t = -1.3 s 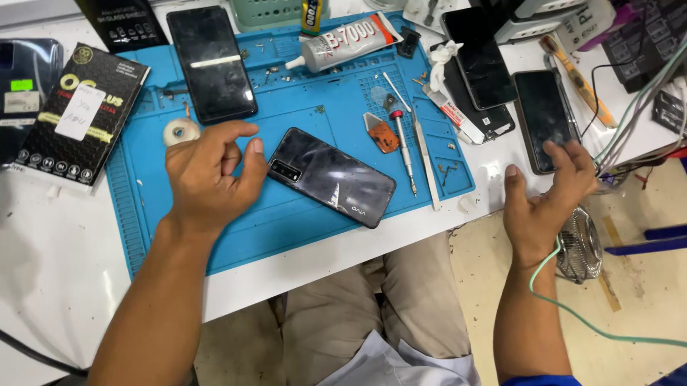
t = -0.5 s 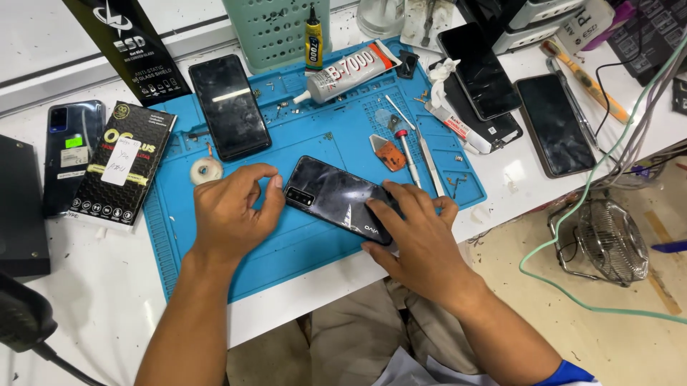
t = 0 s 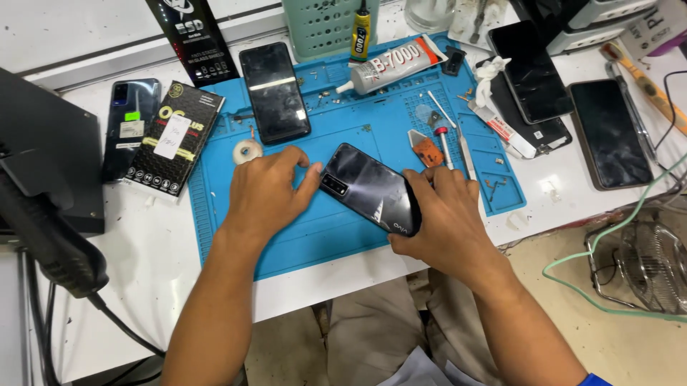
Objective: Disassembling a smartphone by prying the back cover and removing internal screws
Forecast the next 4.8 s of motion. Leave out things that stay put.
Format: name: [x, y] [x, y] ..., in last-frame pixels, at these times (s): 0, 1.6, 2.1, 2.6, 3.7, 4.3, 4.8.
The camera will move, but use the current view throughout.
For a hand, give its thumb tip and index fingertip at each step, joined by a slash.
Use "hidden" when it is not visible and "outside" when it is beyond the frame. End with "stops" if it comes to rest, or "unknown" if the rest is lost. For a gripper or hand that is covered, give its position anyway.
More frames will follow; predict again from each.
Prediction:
black Vivo smartphone: [370, 190] [352, 183] [350, 214] [362, 191] [328, 188] [357, 176] [369, 185]
left hand: [314, 166]/[302, 168] [330, 161]/[335, 141] [345, 169]/[337, 175] [367, 166]/[351, 120] [334, 202]/[300, 144] [367, 190]/[331, 126] [378, 204]/[344, 130]
right hand: [394, 237]/[407, 176] [404, 188]/[399, 175] unknown

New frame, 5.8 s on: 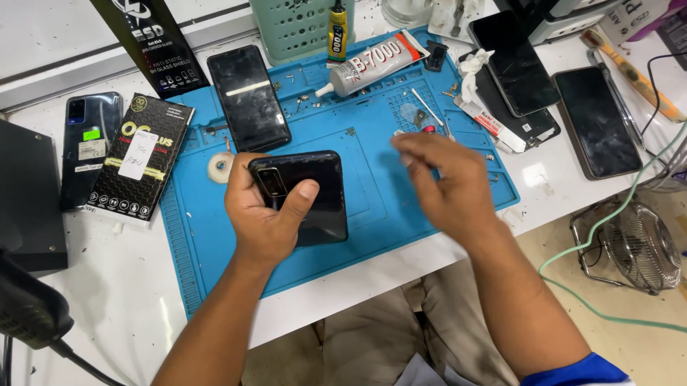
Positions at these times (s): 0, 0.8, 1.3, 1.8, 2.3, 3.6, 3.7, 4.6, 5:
black Vivo smartphone: [305, 197] [297, 200] [307, 201] [306, 200] [308, 203] [320, 206] [321, 207] [324, 200] [335, 211]
orange-handled pry blade: [409, 145] [401, 141] [379, 160] [375, 161] [370, 162] [395, 154] [396, 155] [405, 150] [405, 146]
left hand: [307, 179]/[281, 169] [307, 180]/[261, 143] [313, 187]/[279, 151] [315, 188]/[280, 153] [315, 194]/[282, 165] [337, 208]/[298, 174] [339, 209]/[301, 174] [345, 193]/[305, 164] [350, 177]/[342, 159]
right hand: [404, 162]/[390, 143] [405, 146]/[409, 146] [364, 166]/[353, 152] [354, 164]/[346, 149] [346, 164]/[335, 149] [359, 174]/[352, 168] [361, 176]/[356, 169] [367, 171]/[366, 160] [370, 166]/[368, 153]

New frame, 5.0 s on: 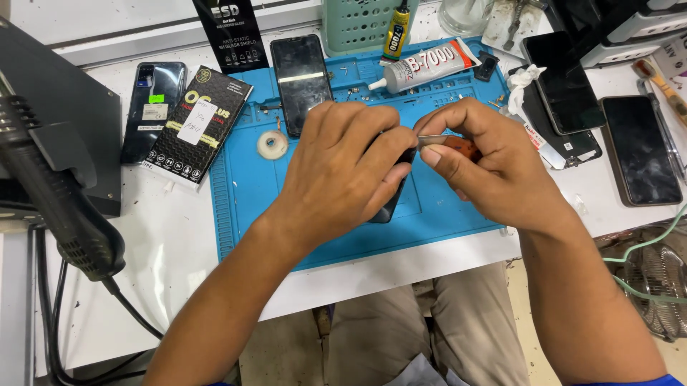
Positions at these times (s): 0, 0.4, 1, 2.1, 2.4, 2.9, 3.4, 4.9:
black Vivo smartphone: [386, 191] [382, 204] [376, 209] [388, 187] stops
orange-handled pry blade: [452, 144] [450, 152] [453, 148] [449, 150] [445, 152] [439, 156] [436, 154] [431, 160]
left hand: [404, 161]/[404, 142] [398, 166]/[409, 142] [390, 149]/[407, 143] [380, 172]/[392, 150] [393, 156]/[396, 148] [401, 155]/[398, 151] [385, 165]/[394, 146] [386, 182]/[394, 142]
right hand: [427, 152]/[426, 141] [429, 156]/[428, 142] [432, 150]/[433, 134] [429, 150]/[425, 140] [431, 146]/[427, 146] [428, 151]/[427, 155] [432, 154]/[433, 167] [427, 162]/[426, 166]

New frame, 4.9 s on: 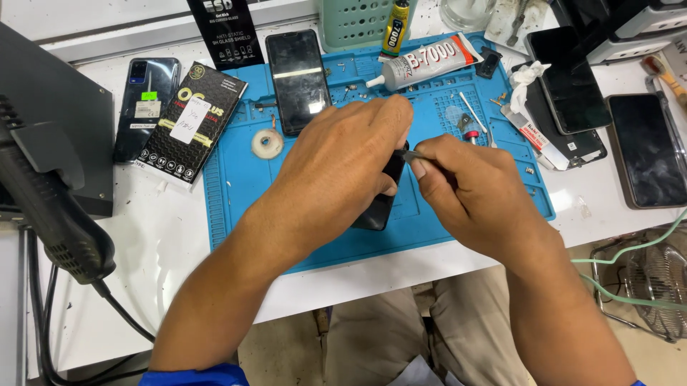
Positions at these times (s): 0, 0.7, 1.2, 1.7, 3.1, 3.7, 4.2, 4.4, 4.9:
black Vivo smartphone: [381, 193] [385, 183] [389, 183] [392, 190] stops
orange-handled pry blade: [427, 164] [482, 123] [428, 113] stops
translucent plastic pry pick: [456, 117] [456, 117] [456, 117] [458, 114] [460, 159] [449, 163] [457, 167] [467, 163] [435, 153]
left hand: [381, 186]/[389, 145] [387, 192]/[389, 148] [385, 192]/[390, 152] [379, 183]/[392, 160] [375, 189]/[385, 162] [378, 178]/[391, 163] [380, 188]/[391, 166] [378, 189]/[392, 164] [385, 188]/[392, 159]
right hand: [424, 165]/[422, 169] [480, 130]/[475, 120] [482, 107]/[471, 95] [459, 120]/[464, 113] [459, 167]/[459, 145] [455, 170]/[467, 162] [460, 174]/[458, 162] [461, 171]/[449, 155] [445, 161]/[443, 150]

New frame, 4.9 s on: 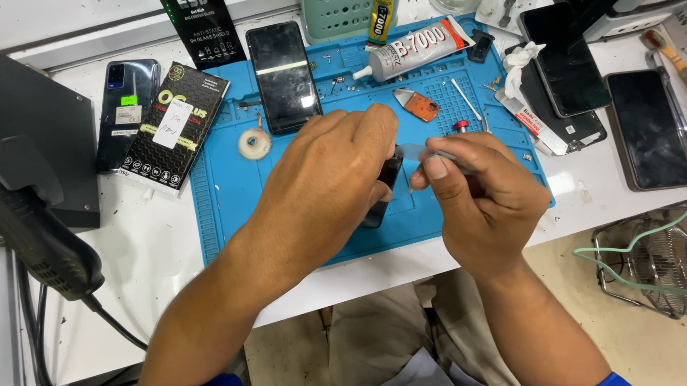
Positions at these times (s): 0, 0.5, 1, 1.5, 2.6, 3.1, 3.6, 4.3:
black Vivo smartphone: [380, 189] [376, 188] [374, 186] [374, 186] [374, 186] [369, 187] [363, 182] [360, 176]
translucent plastic pry pick: [419, 153] [403, 148] [393, 143] [397, 146] [398, 153] [395, 154] [390, 172] [396, 168]
left hand: [374, 188]/[377, 159] [363, 182]/[365, 158] [366, 184]/[361, 151] [361, 184]/[366, 149] [376, 190]/[369, 147] [369, 185]/[369, 147] [371, 189]/[361, 140] [364, 179]/[395, 127]
right hand: [432, 159]/[431, 147] [418, 156]/[411, 152] [412, 147]/[407, 152] [415, 150]/[414, 160] [413, 160]/[412, 168] [411, 161]/[409, 169] [402, 182]/[401, 188] [404, 170]/[403, 177]

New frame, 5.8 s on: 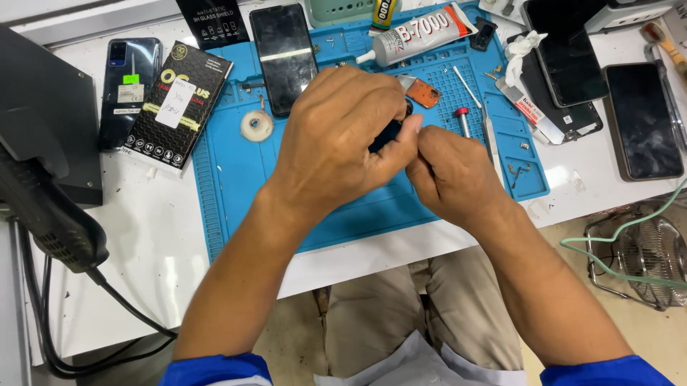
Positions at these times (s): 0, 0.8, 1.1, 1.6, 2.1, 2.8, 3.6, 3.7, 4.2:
left hand: [417, 108]/[398, 117] [411, 117]/[402, 110] [410, 116]/[403, 109] [410, 120]/[405, 123] [409, 124]/[404, 125] [406, 128]/[404, 128] [398, 132]/[401, 127] stops
right hand: [415, 148]/[427, 166] [398, 172]/[403, 184] [398, 173]/[404, 183] [399, 177]/[401, 178] [400, 180]/[402, 182] [397, 181]/[407, 184] [400, 183]/[401, 187] [403, 183]/[404, 187] [395, 186]/[388, 178]

